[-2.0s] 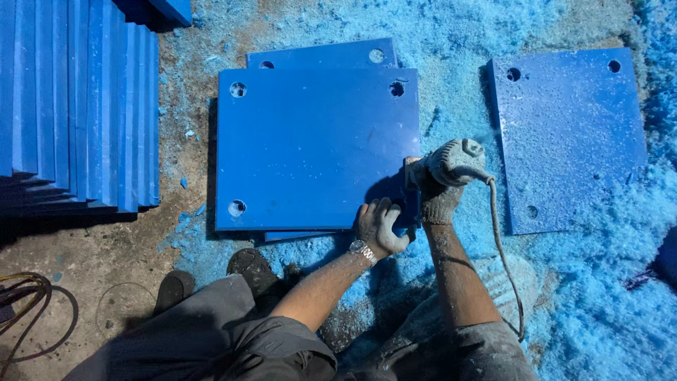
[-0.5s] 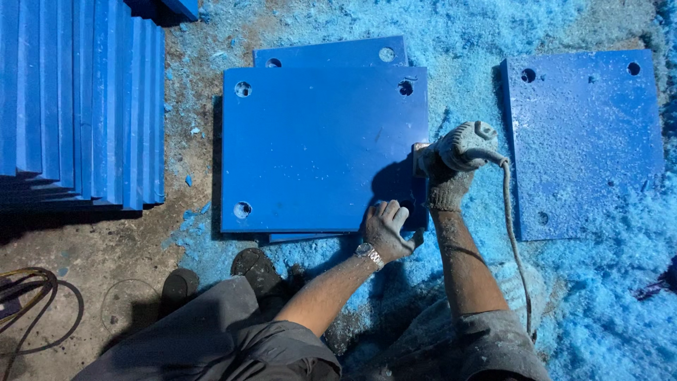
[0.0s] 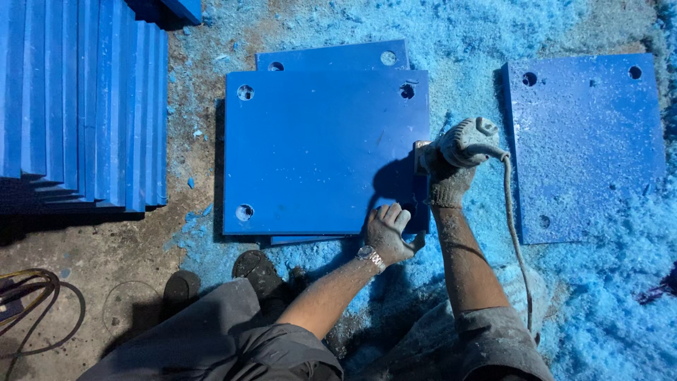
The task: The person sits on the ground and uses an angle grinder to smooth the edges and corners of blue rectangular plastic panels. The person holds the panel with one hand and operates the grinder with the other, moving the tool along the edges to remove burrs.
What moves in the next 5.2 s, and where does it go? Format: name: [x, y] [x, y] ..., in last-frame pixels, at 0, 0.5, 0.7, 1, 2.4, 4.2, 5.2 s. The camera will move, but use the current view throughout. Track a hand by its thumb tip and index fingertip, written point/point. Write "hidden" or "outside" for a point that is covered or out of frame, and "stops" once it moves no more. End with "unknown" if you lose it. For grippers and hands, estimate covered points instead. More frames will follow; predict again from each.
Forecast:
blue plastic panel with corner holes: [327, 152] [327, 154] [327, 153] [326, 153] [328, 155] [317, 232] [320, 225]
left hand: [410, 244]/[404, 222] [404, 249]/[404, 223] [412, 245]/[405, 223] [415, 242]/[405, 223] [427, 240]/[407, 220] [395, 272]/[391, 259] [396, 212]/[393, 144]
right hand: [434, 151]/[448, 148] [435, 145]/[449, 142] [435, 143]/[450, 140] [437, 138]/[447, 136] [435, 125]/[447, 127] [426, 212]/[433, 214] [427, 210]/[438, 201]

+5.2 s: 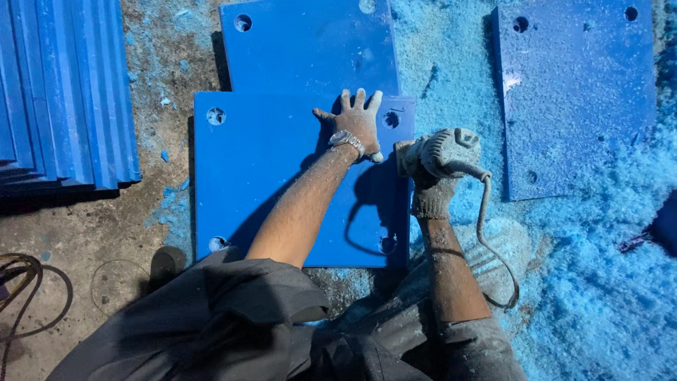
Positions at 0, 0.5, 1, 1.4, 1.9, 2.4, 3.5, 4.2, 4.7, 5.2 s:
left hand: [382, 163]/[378, 89] [383, 161]/[377, 92] [381, 158]/[378, 92] [379, 155]/[380, 90] [379, 154]/[378, 93] [377, 151]/[378, 92] [378, 154]/[378, 90] [382, 152]/[379, 89] [379, 146]/[379, 89] [387, 158]/[380, 90]
right hand: [415, 161]/[427, 152] [417, 154]/[428, 146] [415, 148]/[429, 141] [417, 146]/[430, 142] [419, 139]/[431, 135] [420, 129]/[431, 127] [420, 117]/[432, 113] [418, 110]/[434, 103] unknown

